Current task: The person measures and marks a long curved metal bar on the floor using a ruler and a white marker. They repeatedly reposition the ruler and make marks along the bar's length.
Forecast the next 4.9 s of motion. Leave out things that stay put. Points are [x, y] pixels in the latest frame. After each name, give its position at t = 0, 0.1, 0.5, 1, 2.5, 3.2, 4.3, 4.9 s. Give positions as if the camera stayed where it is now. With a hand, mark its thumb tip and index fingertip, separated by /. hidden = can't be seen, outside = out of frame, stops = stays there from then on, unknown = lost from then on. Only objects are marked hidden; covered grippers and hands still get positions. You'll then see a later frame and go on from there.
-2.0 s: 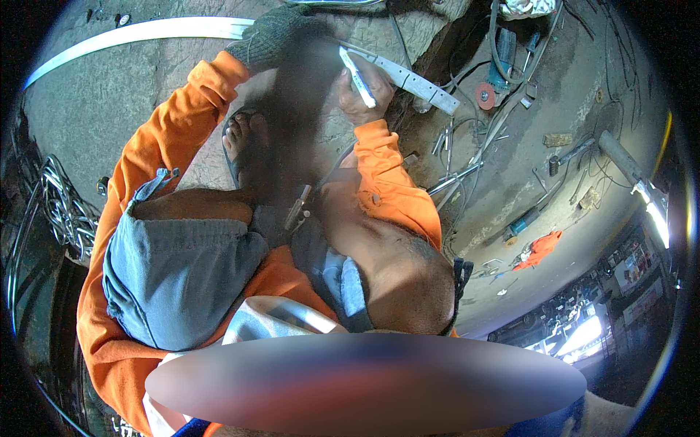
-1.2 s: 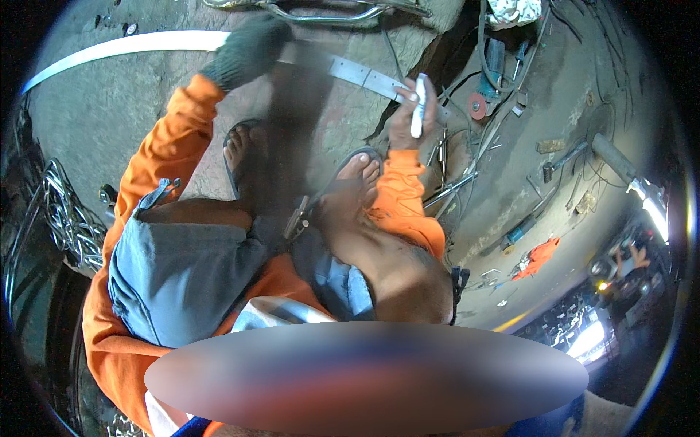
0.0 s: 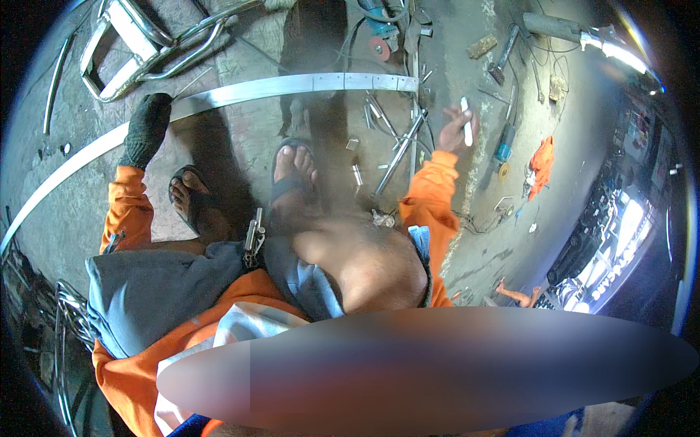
long curved metal bar: [186, 106] [192, 104] [206, 99] [206, 100] [236, 92] [183, 108] [190, 114] [184, 119]
white marker pen: [467, 121] [450, 136] [394, 114] [405, 105] [288, 137] [286, 141] [330, 100] [312, 109]
left hand: [166, 108]/[167, 100] [177, 103]/[179, 96] [193, 103]/[196, 94] [193, 104]/[196, 95] [221, 87]/[226, 81] [245, 99]/[253, 75] [177, 110]/[174, 99] [175, 113]/[171, 101]
right hand: [457, 108]/[462, 102] [447, 122]/[447, 116] [387, 106]/[389, 98] [396, 97]/[399, 91] [276, 135]/[276, 121] [273, 140]/[272, 129] [321, 101]/[316, 82] [291, 104]/[292, 95]

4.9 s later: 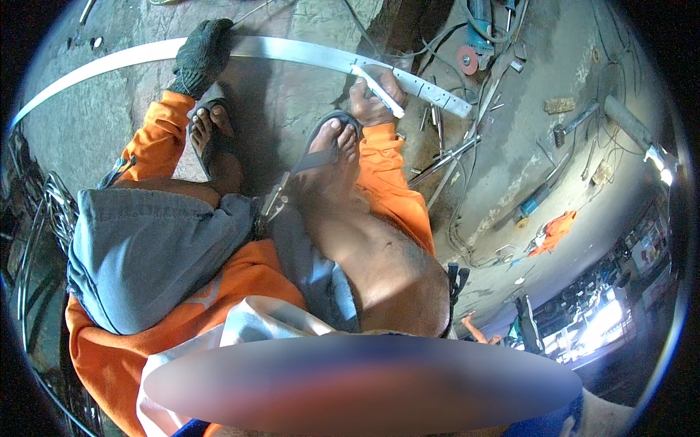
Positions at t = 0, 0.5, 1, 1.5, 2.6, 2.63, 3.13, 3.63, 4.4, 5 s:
long curved metal bar: [235, 46] [238, 46] [240, 46] [241, 46] [241, 46] [241, 46] [206, 45] stops
white marker pen: [378, 92] [371, 89] [372, 88] [372, 87] [380, 87] [388, 87] [419, 103] [415, 104] [412, 106] [403, 107]
thin steel ruler: [249, 14] [251, 15] [252, 14] [254, 13] [262, 11] [265, 13] [315, 47] stops
left hand: [227, 37]/[228, 23] [228, 37]/[228, 23] [229, 37]/[229, 23] [229, 37]/[230, 23] [230, 38]/[232, 28] [230, 38]/[233, 29] [266, 47]/[284, 35] [278, 44]/[290, 36] stops
right hand: [358, 78]/[364, 68] [354, 73]/[358, 67] [355, 75]/[360, 66] [355, 75]/[361, 65] [364, 73]/[368, 66] [368, 73]/[372, 66] [409, 88]/[406, 80] [402, 91]/[400, 82] [404, 88]/[405, 80] [386, 86]/[389, 80]

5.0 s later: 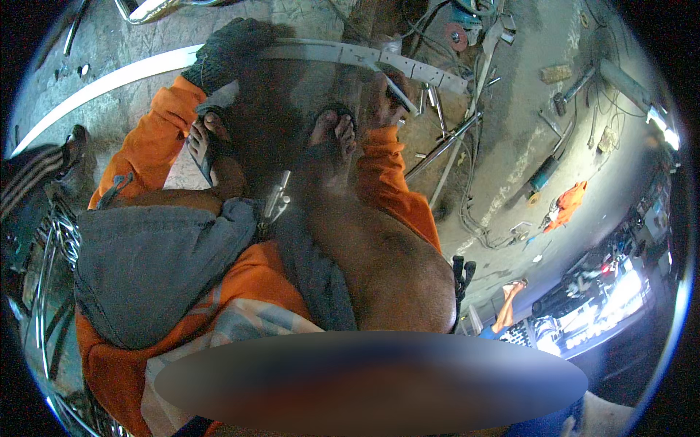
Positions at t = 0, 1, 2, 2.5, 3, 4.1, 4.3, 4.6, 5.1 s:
white marker pen: [397, 91] [379, 93] [367, 89] [345, 75] [339, 73] stops
right hand: [377, 72]/[379, 65] [362, 76]/[369, 68] [347, 79]/[352, 69] [326, 64]/[330, 51] stops

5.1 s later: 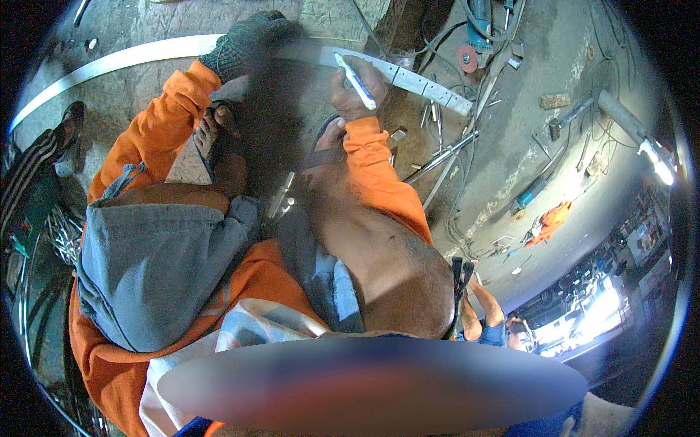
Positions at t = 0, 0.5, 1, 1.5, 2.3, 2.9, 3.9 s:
white marker pen: [355, 81] [356, 81] [418, 106] [412, 105] [404, 101] [407, 105] [357, 87]
right hand: [339, 72]/[346, 60] [338, 71]/[344, 59] [407, 89]/[406, 80] [402, 89]/[401, 79] [392, 86]/[395, 77] [396, 90]/[397, 81] [340, 75]/[346, 63]

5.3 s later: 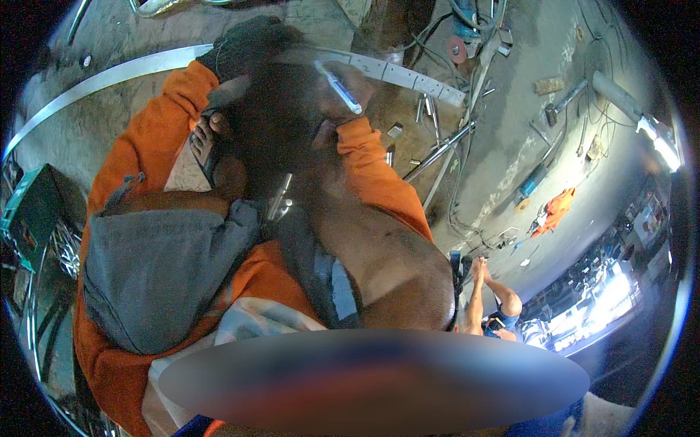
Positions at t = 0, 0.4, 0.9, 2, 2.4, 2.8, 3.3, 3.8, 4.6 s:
thin steel ruler: [326, 50] [320, 50] [328, 52] [337, 54] [337, 53] [336, 53] [297, 37] [258, 24] [257, 24]
left hand: [277, 45]/[295, 34] [276, 49]/[293, 35] [276, 46]/[294, 33] [280, 46]/[291, 35] [278, 46]/[293, 35] [281, 47]/[290, 36] [234, 47]/[245, 35] [215, 47]/[227, 30] [221, 41]/[226, 30]

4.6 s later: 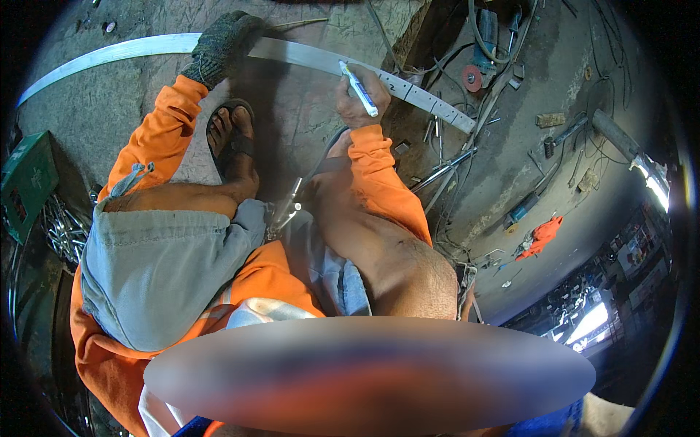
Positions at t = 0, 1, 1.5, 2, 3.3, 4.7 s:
white marker pen: [360, 90] [359, 89] [357, 89] [358, 87] [404, 103] [340, 85]
thin steel ruler: [293, 24] [293, 24] [294, 24] [293, 23] [315, 50] [314, 49]
left hand: [254, 33]/[261, 23] [252, 38]/[260, 24] [252, 36]/[259, 24] [252, 34]/[259, 25] [266, 40]/[275, 32] [266, 45]/[281, 35]
right hand: [345, 80]/[351, 67] [343, 76]/[350, 67] [342, 78]/[348, 67] [344, 78]/[349, 68] [394, 89]/[392, 79] [323, 75]/[331, 63]

